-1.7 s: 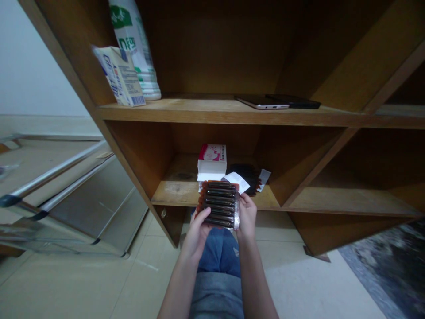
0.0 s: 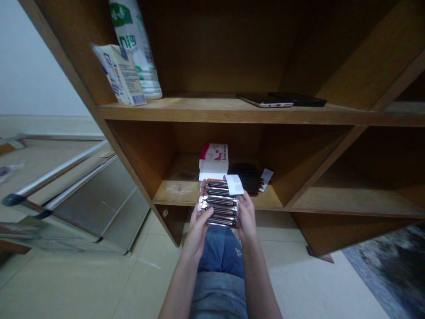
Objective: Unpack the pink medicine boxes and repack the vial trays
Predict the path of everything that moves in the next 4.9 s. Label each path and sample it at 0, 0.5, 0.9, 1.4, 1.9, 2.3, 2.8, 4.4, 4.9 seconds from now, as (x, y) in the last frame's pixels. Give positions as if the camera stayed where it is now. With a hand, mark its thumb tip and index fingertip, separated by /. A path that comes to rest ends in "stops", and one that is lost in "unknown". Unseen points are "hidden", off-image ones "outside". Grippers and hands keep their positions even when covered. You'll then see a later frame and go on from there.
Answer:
white folded leaflet: (234, 184) (227, 181) (224, 183) (217, 186) (215, 195) (223, 194) (227, 192) (217, 195) (222, 193)
pink and white medicine box: (214, 154) (214, 154) (214, 154) (214, 154) (214, 154) (214, 154) (214, 155) (214, 165) (219, 168)
left hand: (212, 207)/(210, 199) (213, 208)/(208, 200) (214, 207)/(209, 203) (215, 198)/(213, 185) (217, 201)/(205, 194) (203, 185)/(199, 184) (206, 181)/(196, 178) (206, 201)/(201, 190) (210, 208)/(200, 195)
right hand: (233, 196)/(235, 188) (240, 192)/(228, 189) (225, 202)/(224, 193) (218, 207)/(220, 193) (220, 204)/(221, 193) (225, 201)/(226, 193) (229, 199)/(232, 187) (223, 202)/(226, 188) (227, 198)/(232, 185)

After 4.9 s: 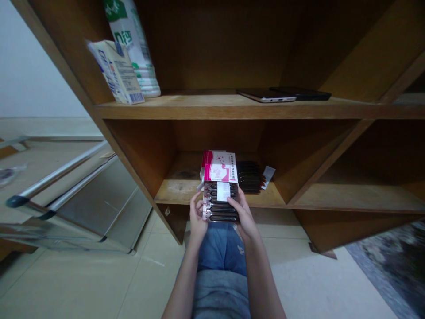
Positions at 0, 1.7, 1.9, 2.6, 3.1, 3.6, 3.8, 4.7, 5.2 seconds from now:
brown vial tray: (220, 202) (218, 207) (219, 208) (223, 197) (228, 198) (222, 199) hidden hidden hidden
pink and white medicine box: (220, 167) (231, 181) (229, 183) (223, 195) (225, 198) (225, 196) (223, 195) (226, 193) (220, 196)
left hand: (212, 207)/(201, 194) (213, 223)/(203, 192) (215, 220)/(202, 188) (205, 207)/(199, 189) (217, 209)/(211, 191) (217, 205)/(208, 191) (216, 203)/(205, 192) (217, 202)/(203, 195) (211, 201)/(197, 196)
right hand: (229, 197)/(234, 183) (247, 200)/(256, 178) (248, 200)/(250, 180) unknown

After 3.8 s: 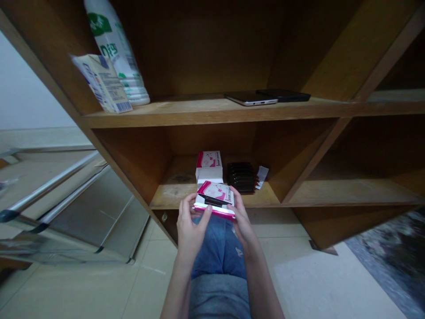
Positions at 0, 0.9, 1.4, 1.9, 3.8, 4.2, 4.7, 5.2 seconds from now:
pink and white medicine box: (216, 198) (218, 196) (212, 198) (211, 197) (169, 191) stops
left hand: (208, 206)/(198, 195) (209, 205)/(196, 199) (204, 204)/(190, 200) (200, 204)/(189, 199) (169, 202)/(155, 197) (170, 201)/(151, 198) (222, 196)/(222, 194) (232, 187)/(234, 187)
right hand: (228, 203)/(231, 186) (229, 213)/(235, 184) (228, 220)/(231, 185) (224, 223)/(230, 185) (174, 206)/(176, 182) (180, 206)/(186, 186) (267, 193)/(267, 191) (259, 176)/(257, 175)

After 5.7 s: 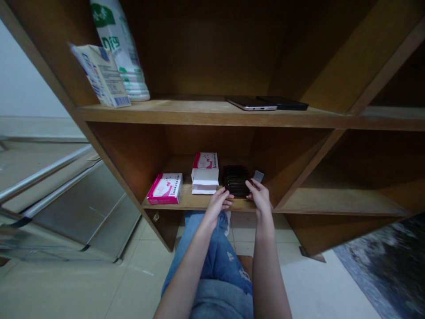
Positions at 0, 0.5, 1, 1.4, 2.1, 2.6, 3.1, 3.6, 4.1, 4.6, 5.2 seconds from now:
brown vial tray: (236, 177) (238, 182) (214, 189) (210, 189) (210, 191) (214, 201) (213, 203) (215, 206) (218, 214) (217, 215) (213, 199)
left hand: (229, 191)/(229, 188) (222, 194)/(223, 191) (203, 199)/(201, 204) (205, 205)/(198, 203) (205, 205)/(198, 198) (208, 210)/(197, 197) (205, 208)/(199, 190) (204, 204)/(200, 191) (200, 205)/(200, 191) (199, 206)/(199, 192) (208, 212)/(199, 199)
right hand: (246, 181)/(248, 177) (247, 191)/(252, 183) (225, 199)/(230, 189) (220, 204)/(227, 190) (220, 205)/(228, 192) (221, 208)/(229, 189) (224, 208)/(226, 191) (224, 207)/(225, 194) (231, 204)/(224, 195) (228, 205)/(223, 196) (220, 208)/(226, 196)

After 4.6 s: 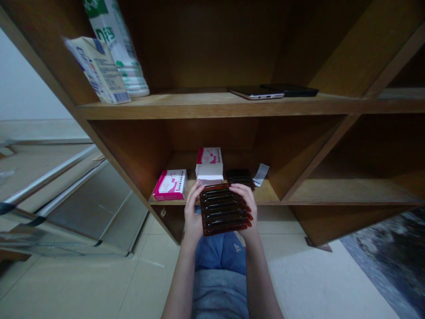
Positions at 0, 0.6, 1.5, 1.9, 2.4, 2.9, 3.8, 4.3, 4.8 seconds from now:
brown vial tray: (224, 209) (219, 193) (214, 190) (216, 189) (217, 189) (218, 191) (224, 194) (222, 196) (219, 193)
white folded leaflet: (262, 174) (262, 174) (262, 174) (262, 174) (260, 174) (258, 176) (252, 182) (228, 171) (224, 177)
left hand: (205, 201)/(204, 187) (214, 207)/(205, 194) (210, 197)/(204, 191) (214, 200)/(205, 189) (215, 198)/(205, 189) (215, 199)/(206, 189) (220, 202)/(212, 191) stops
right hand: (234, 199)/(229, 190) (226, 203)/(232, 190) (250, 207)/(250, 200) (243, 203)/(243, 197) (265, 171)/(270, 161) (262, 170)/(261, 167) (257, 177)/(258, 171) (232, 179)/(230, 172) (228, 186)/(226, 183)

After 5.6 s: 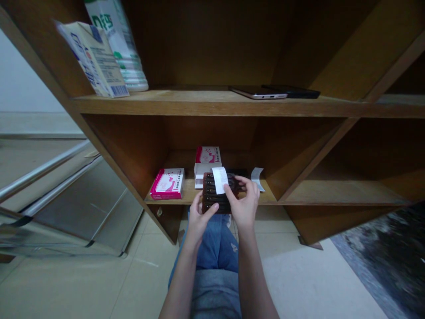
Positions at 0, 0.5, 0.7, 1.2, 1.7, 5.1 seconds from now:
brown vial tray: (220, 193) (222, 196) (223, 196) (221, 197) (216, 194) (211, 202)
white folded leaflet: (220, 180) (222, 184) (222, 186) (222, 187) (220, 185) (214, 190)
left hand: (218, 203)/(208, 190) (217, 208)/(209, 191) (217, 209)/(209, 192) (216, 209)/(207, 192) (213, 205)/(204, 191) (207, 202)/(207, 200)
right hand: (228, 185)/(235, 178) (228, 189)/(237, 172) (229, 190)/(237, 174) (227, 193)/(232, 176) (224, 190)/(230, 179) (220, 192)/(222, 183)

